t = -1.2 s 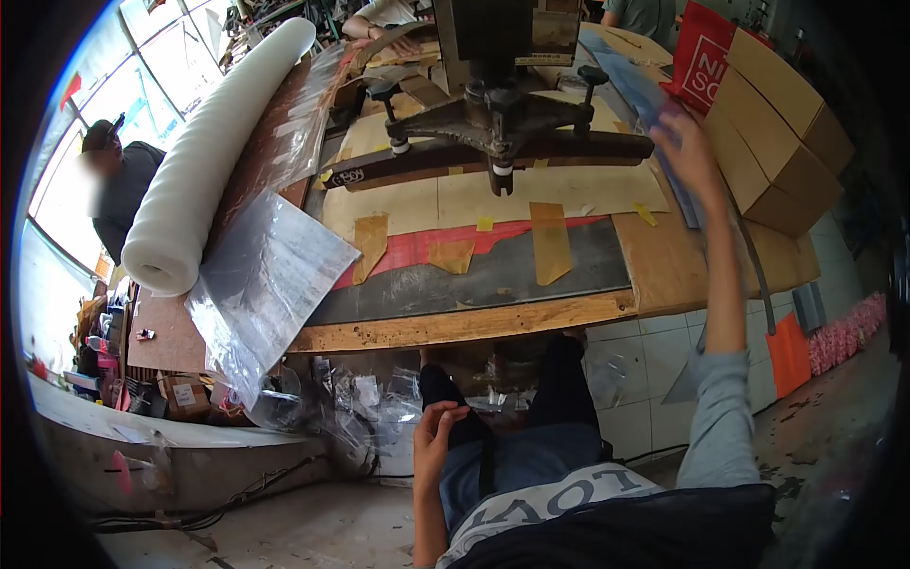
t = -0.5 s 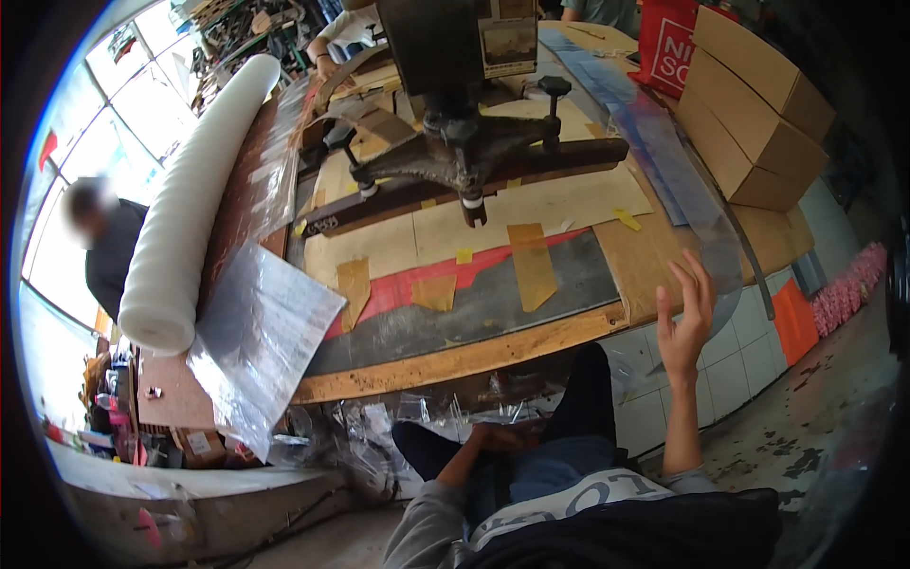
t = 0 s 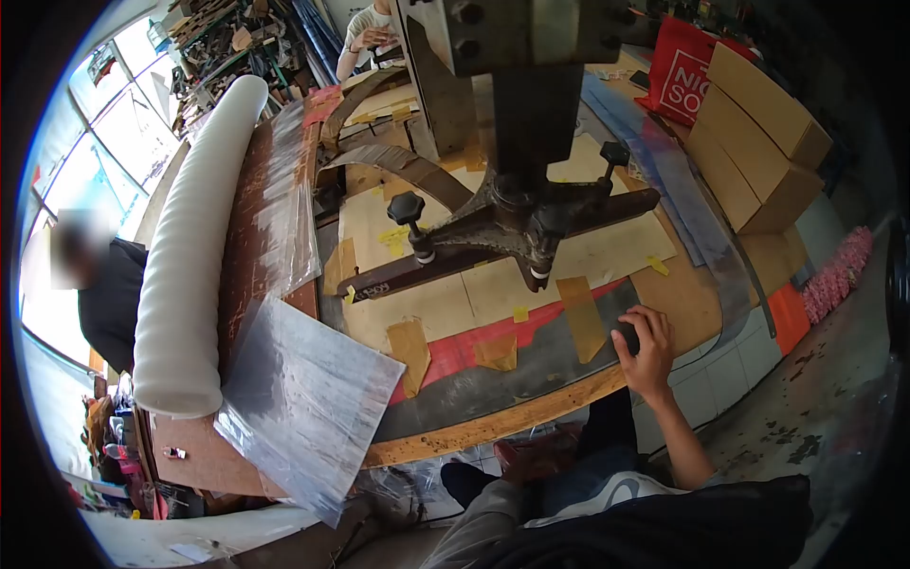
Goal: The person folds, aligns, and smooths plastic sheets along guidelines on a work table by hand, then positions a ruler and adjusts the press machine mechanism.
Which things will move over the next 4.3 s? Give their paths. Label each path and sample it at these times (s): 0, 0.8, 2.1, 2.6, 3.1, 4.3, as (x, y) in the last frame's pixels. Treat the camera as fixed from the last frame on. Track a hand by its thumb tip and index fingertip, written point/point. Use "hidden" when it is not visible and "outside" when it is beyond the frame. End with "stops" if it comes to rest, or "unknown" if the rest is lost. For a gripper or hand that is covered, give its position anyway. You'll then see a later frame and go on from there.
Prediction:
long metal ruler: (732, 238) (732, 238) (732, 238) (731, 233) (734, 192) (673, 390)
left hand: (431, 334)/(438, 315) (310, 70)/(305, 67) (489, 429)/(478, 419) (446, 390)/(433, 373) (446, 388)/(431, 375) (464, 396)/(451, 384)
right hand: (616, 333)/(625, 320) (611, 339)/(623, 317) (610, 340)/(622, 316) (756, 276)/(770, 275) (764, 300)/(769, 309) (712, 486)/(711, 454)

